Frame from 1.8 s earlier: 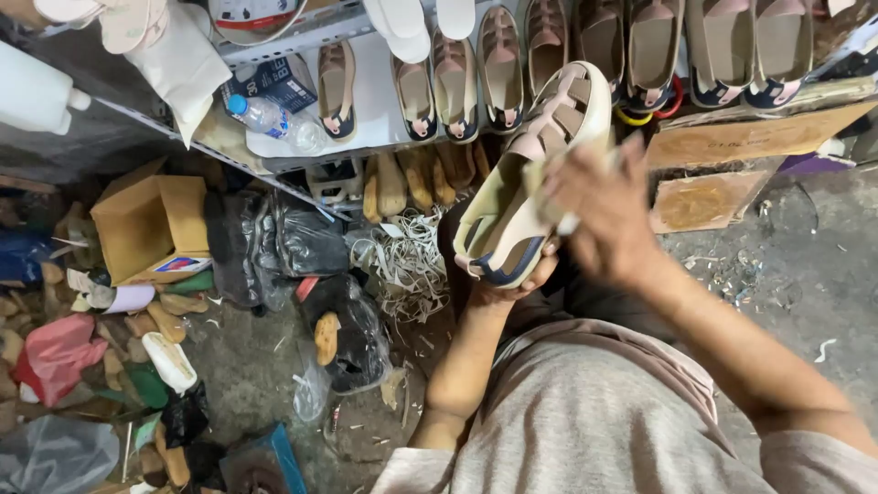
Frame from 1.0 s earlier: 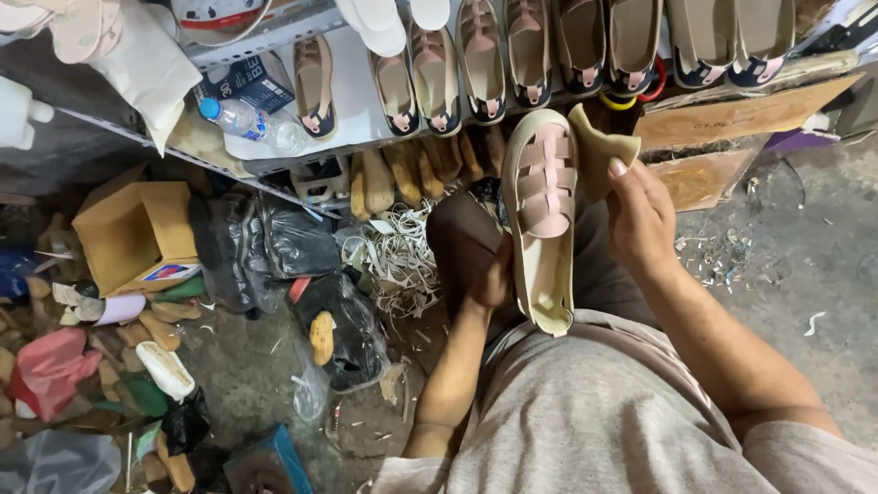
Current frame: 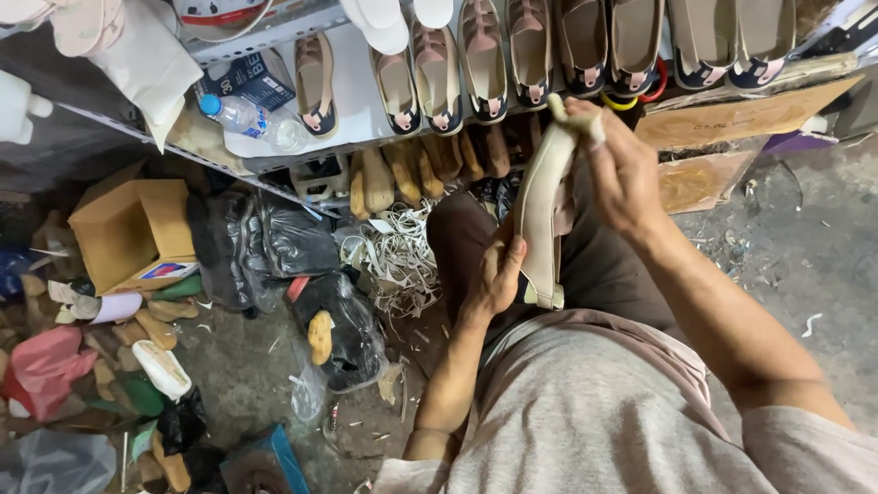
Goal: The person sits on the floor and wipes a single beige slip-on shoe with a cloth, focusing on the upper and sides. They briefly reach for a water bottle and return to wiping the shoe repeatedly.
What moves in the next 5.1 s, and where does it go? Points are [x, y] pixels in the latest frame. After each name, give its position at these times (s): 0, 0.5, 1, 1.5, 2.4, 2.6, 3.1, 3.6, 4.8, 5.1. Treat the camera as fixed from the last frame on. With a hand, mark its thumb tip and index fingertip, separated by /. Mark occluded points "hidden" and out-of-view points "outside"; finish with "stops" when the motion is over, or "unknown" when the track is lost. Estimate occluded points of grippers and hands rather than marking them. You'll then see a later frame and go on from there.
beige and pink slip-on shoe with navy heel: [545, 213] [549, 214] [538, 228] [532, 228] [517, 169] [500, 157] [489, 181] [494, 187] [610, 268] [595, 277]
folded tan wiping cloth: [576, 119] [604, 126] [568, 145] [568, 144] [551, 165] [554, 211] [597, 213] [605, 195] [672, 212] [634, 221]
left hand: [522, 238]/[524, 210] [520, 235]/[538, 204] [499, 241]/[527, 227] [506, 250]/[523, 231] [533, 234]/[524, 208] [502, 205]/[516, 182] [509, 203]/[504, 177] [535, 207]/[525, 194] [578, 304]/[590, 256] [579, 295]/[575, 281]
right hand: [593, 139]/[565, 116] [622, 119]/[605, 117] [578, 193]/[553, 161] [572, 190]/[555, 157] [562, 194]/[547, 171] [589, 239]/[562, 221] [627, 208]/[629, 222] [628, 175]/[617, 184] [656, 198]/[627, 216] [620, 204]/[591, 223]

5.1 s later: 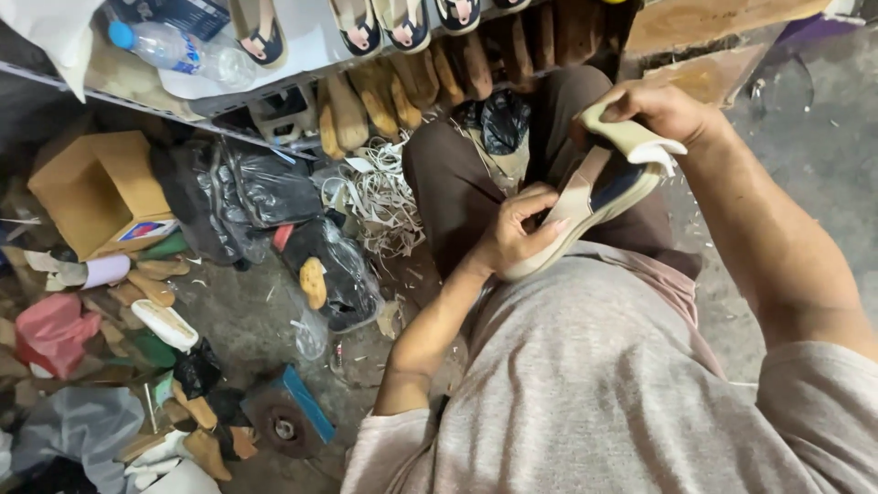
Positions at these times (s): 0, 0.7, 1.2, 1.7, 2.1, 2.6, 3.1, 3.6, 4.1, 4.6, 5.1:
beige and pink slip-on shoe with navy heel: [583, 203] [541, 222] [539, 231] [544, 241] [541, 227] [535, 223] [526, 209] [519, 210] [532, 226] [533, 226] [537, 214]
folded tan wiping cloth: [628, 134] [557, 161] [561, 165] [551, 196] [559, 158] [550, 194] [563, 122] [560, 135] [551, 164] [555, 159] [556, 117]
left hand: [566, 225]/[561, 209] [551, 218]/[556, 184] [542, 237]/[556, 210] [546, 238]/[555, 221] [542, 233]/[552, 194] [531, 232]/[542, 195] [515, 221]/[530, 191] [511, 219]/[522, 191] [526, 233]/[537, 203] [528, 235]/[541, 202] [528, 231]/[546, 194]
right hand: [613, 116]/[580, 141] [567, 206]/[545, 184] [558, 225]/[538, 198] [561, 223]/[532, 208] [584, 194]/[549, 167] [577, 229]/[545, 200] [585, 167]/[553, 138] [564, 190]/[532, 162] [554, 218]/[518, 195] [558, 217]/[523, 194] [579, 134]/[549, 119]

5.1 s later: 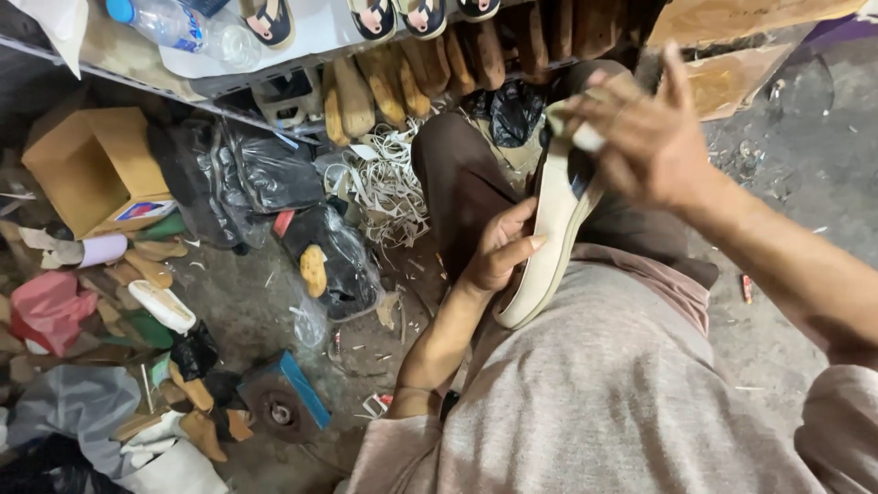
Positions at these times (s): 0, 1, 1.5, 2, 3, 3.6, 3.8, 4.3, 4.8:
beige and pink slip-on shoe with navy heel: [553, 220] [528, 209] [544, 182] [532, 146] outside outside outside [535, 23] [546, 79]
folded tan wiping cloth: [579, 121] [550, 84] [577, 14] outside [536, 145] [561, 69] [531, 127] [532, 124] [543, 76]
left hand: [543, 238]/[563, 199] [506, 222]/[537, 227] [506, 207]/[559, 199] [501, 183]/[554, 166] [432, 66]/[526, 24] [440, 39]/[465, 7] [429, 47]/[449, 24] [468, 89]/[481, 63] [500, 143]/[515, 95]
right hand: [602, 140]/[572, 123] [570, 84]/[555, 91] [606, 11]/[608, 46] outside [559, 205]/[531, 157] [582, 133]/[544, 97] [571, 171]/[532, 139] [549, 181]/[504, 154] [536, 151]/[499, 87]

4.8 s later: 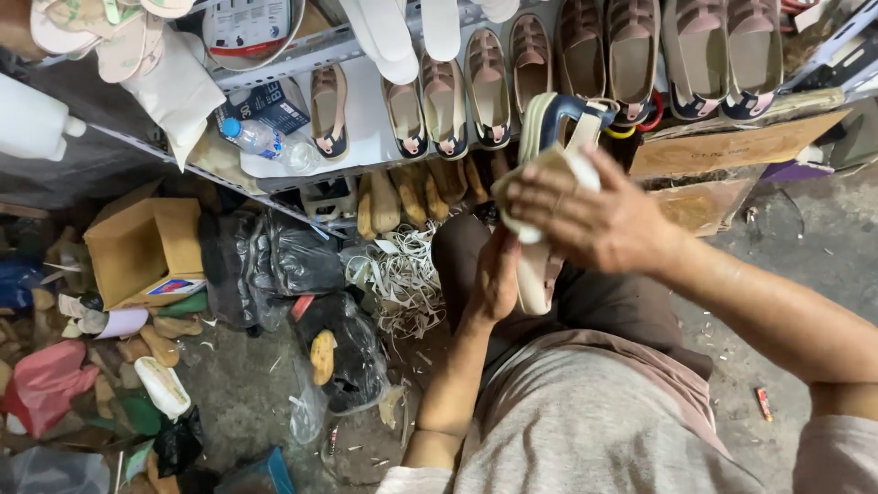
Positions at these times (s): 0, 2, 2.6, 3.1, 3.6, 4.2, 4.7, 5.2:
beige and pink slip-on shoe with navy heel: [546, 192] [538, 221] [510, 240] [460, 213] [498, 228] [505, 221] [499, 234] [483, 227]
folded tan wiping cloth: [543, 189] [585, 234] [548, 275] [529, 302] [491, 143] [487, 117] [541, 105] [512, 129]
left hand: [512, 235]/[523, 202] outside/[767, 480] [461, 335]/[457, 288] [434, 211]/[481, 200] [465, 229]/[481, 204] [474, 236]/[478, 198] [455, 218]/[538, 241] [459, 210]/[527, 227]
right hand: [540, 242]/[511, 195] [606, 208]/[592, 218] [563, 258]/[577, 274] [555, 288]/[554, 284] [509, 207]/[486, 190] [517, 163]/[490, 155] [563, 126]/[533, 112] [545, 192]/[512, 169]

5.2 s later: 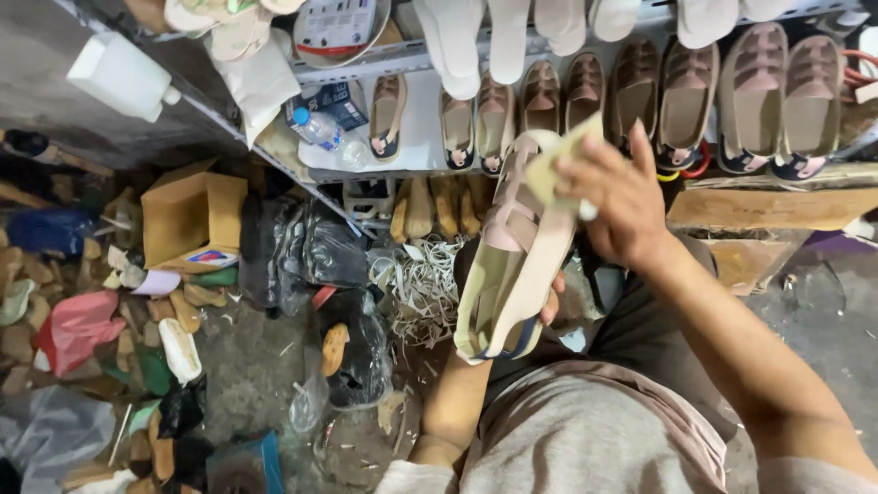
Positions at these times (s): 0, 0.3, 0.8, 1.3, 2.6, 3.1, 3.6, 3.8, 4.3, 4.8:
beige and pink slip-on shoe with navy heel: [519, 247] [507, 231] [541, 256] [554, 255] [562, 250] [560, 248] [555, 239] [556, 262] [526, 227] [512, 226]
folded tan wiping cloth: [562, 161] [574, 250] [557, 291] [547, 293] [553, 251] [559, 333] [537, 276] [575, 175] [561, 124] [558, 148]
left hand: [499, 227]/[561, 254] [501, 228]/[553, 252] [507, 251]/[539, 265] [522, 246]/[557, 260] [530, 247]/[549, 232] [531, 244]/[557, 247] [520, 257]/[534, 245] [535, 248]/[542, 237] [537, 214]/[577, 224] [527, 199]/[576, 201]
right hand: [585, 222]/[557, 196] [600, 260]/[572, 242] [594, 317]/[563, 296] [582, 316]/[550, 299] [572, 284]/[560, 277] [569, 328]/[553, 327] [562, 299]/[541, 296] [577, 223]/[563, 214] [589, 164]/[570, 141] [582, 198]/[555, 176]

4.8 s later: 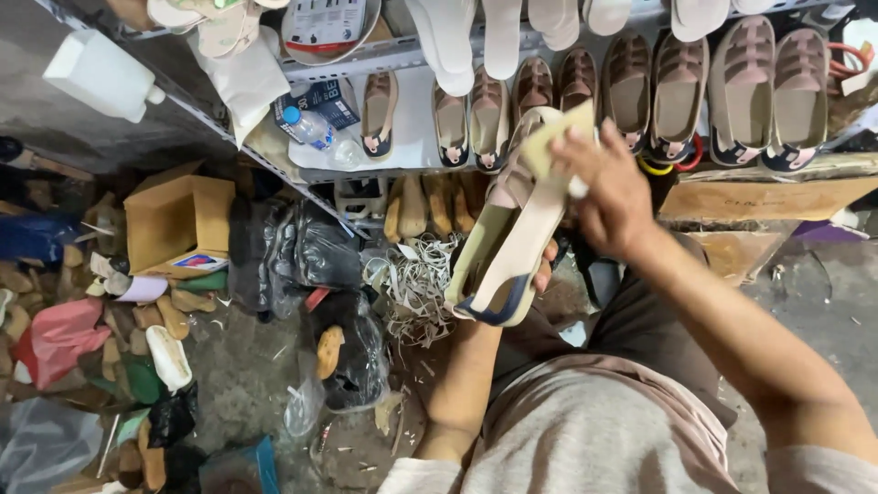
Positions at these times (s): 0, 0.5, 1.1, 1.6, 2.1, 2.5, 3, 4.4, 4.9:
beige and pink slip-on shoe with navy heel: [513, 222] [514, 173] [522, 173] [530, 186] [509, 189] [532, 220] [537, 256] [574, 283] [571, 281]
folded tan wiping cloth: [560, 143] [543, 221] [565, 201] [580, 255] [569, 287] [644, 252] [637, 234] [656, 231] [654, 229]
left hand: [528, 195]/[576, 196] [493, 199]/[544, 192] [504, 184]/[562, 169] [488, 184]/[534, 182] [483, 170]/[494, 184] [511, 237]/[501, 223] [424, 258]/[471, 227] [473, 284]/[510, 257] [471, 281]/[509, 266]
right hand: [584, 193]/[556, 171] [572, 270]/[536, 243] [585, 243]/[560, 223] [572, 299]/[558, 268] [575, 302]/[559, 279] [656, 231]/[640, 218] [643, 223]/[633, 216] [657, 216]/[641, 216] [656, 215]/[638, 218]

